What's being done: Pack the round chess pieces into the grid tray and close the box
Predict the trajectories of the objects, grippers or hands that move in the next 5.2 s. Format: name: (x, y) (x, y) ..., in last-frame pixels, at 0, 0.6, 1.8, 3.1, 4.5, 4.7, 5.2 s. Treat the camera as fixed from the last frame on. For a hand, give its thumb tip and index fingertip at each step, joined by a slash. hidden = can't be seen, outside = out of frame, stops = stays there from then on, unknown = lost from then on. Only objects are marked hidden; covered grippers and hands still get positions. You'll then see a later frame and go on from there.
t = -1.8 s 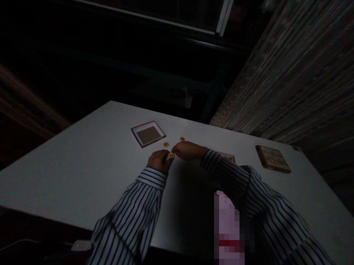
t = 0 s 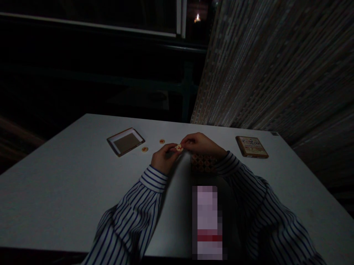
round wooden chess piece: (179, 148) (188, 145) (196, 144) (199, 145) hidden hidden hidden
left hand: (181, 152)/(177, 146) (190, 148)/(186, 144) (196, 144)/(195, 142) (197, 145)/(198, 143) (190, 148)/(191, 146) stops
right hand: (183, 146)/(180, 147) (192, 146)/(188, 143) (200, 146)/(197, 143) (203, 150)/(199, 145) (203, 152)/(202, 151) stops

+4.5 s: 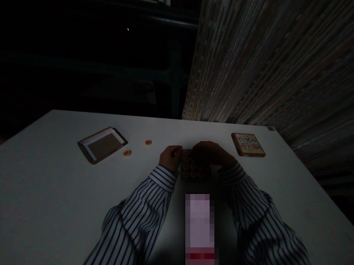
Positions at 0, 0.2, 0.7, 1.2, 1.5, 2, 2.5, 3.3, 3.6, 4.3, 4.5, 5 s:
left hand: (181, 150)/(182, 148) (181, 150)/(182, 148) (181, 150)/(182, 149) (181, 150)/(182, 149) (181, 150)/(182, 149) (181, 150)/(182, 149) (181, 150)/(182, 149) (179, 148)/(180, 148) (173, 148)/(174, 148) (159, 152)/(159, 151) (153, 154)/(153, 153) (134, 158)/(136, 156)
right hand: (196, 155)/(194, 152) (196, 155)/(193, 152) (196, 154)/(194, 153) (196, 155)/(193, 154) (196, 155)/(193, 154) (196, 156)/(192, 154) (197, 154)/(194, 153) (203, 142)/(201, 145) (201, 141)/(200, 143) (193, 142)/(191, 144) (190, 141)/(188, 143) (181, 143)/(179, 144)

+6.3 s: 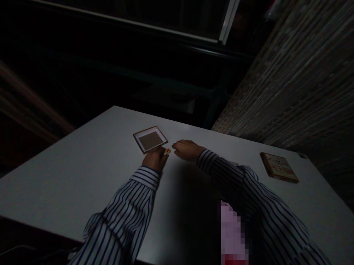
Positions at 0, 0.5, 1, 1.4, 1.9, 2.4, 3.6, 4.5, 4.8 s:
round wooden chess piece: (168, 151) (168, 152) (169, 149) (177, 146) (191, 145) (205, 149) (223, 157) (228, 154) (230, 154)
left hand: (167, 155)/(167, 150) (168, 152)/(168, 151) (171, 150)/(169, 148) (179, 149)/(176, 145) (194, 149)/(190, 144) (207, 154)/(203, 147) (227, 157)/(222, 155) (232, 154)/(228, 153) (233, 153)/(229, 153)
right hand: (176, 151)/(174, 150) (173, 151)/(170, 152) (173, 148)/(169, 150) (182, 145)/(177, 146) (196, 144)/(192, 144) (209, 148)/(205, 148) (226, 156)/(222, 155) (232, 159)/(228, 153) (234, 160)/(230, 152)

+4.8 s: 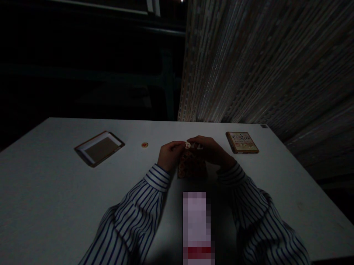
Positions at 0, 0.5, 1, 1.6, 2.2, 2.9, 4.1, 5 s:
round wooden chess piece: (188, 145) (191, 146) (195, 147) hidden hidden hidden hidden hidden
left hand: (188, 144)/(187, 144) (186, 145)/(186, 145) (178, 148)/(178, 147) (179, 149)/(179, 148) (179, 150)/(180, 149) (179, 150)/(179, 149) (179, 150)/(180, 150) (174, 148)/(175, 147)
right hand: (192, 151)/(186, 143) (195, 152)/(189, 145) (199, 152)/(194, 147) (199, 154)/(196, 151) (198, 155)/(195, 153) (200, 155)/(195, 154) (193, 156)/(190, 153) (199, 139)/(196, 138)

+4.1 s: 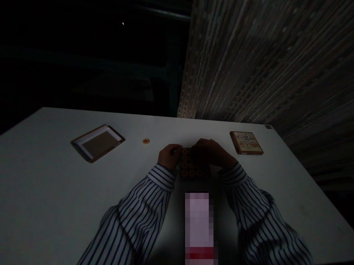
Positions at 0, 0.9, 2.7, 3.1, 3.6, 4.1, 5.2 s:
round wooden chess piece: (146, 141) (146, 141) (146, 141) (146, 142) (147, 142) (148, 139) (174, 141)
left hand: (181, 148)/(182, 147) (177, 146)/(178, 145) (149, 146)/(146, 141) (149, 145)/(147, 141) (147, 143)/(147, 142) (150, 140)/(147, 138) (177, 144)/(174, 139)
right hand: (196, 154)/(193, 151) (204, 137)/(201, 135) unknown

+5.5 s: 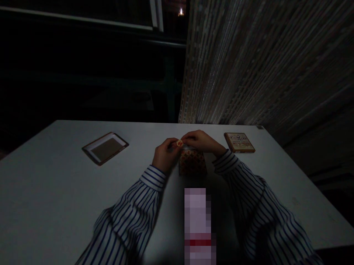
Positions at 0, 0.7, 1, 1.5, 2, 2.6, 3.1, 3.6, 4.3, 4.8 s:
round wooden chess piece: (180, 143) (194, 146) (196, 144) (198, 142) (197, 142) (197, 140) stops
left hand: (182, 146)/(180, 142) (197, 148)/(194, 144) (199, 144)/(197, 143) (199, 143)/(197, 142) (198, 143)/(198, 143) (199, 144)/(197, 140) (197, 141)/(195, 140) stops
right hand: (184, 142)/(180, 143) (197, 145)/(195, 145) (199, 144)/(198, 144) (201, 141)/(200, 142) (200, 142)/(199, 142) (200, 139)/(199, 139) (199, 139)/(198, 139) (198, 141)/(196, 138) (199, 141)/(196, 139) (199, 146)/(195, 140)

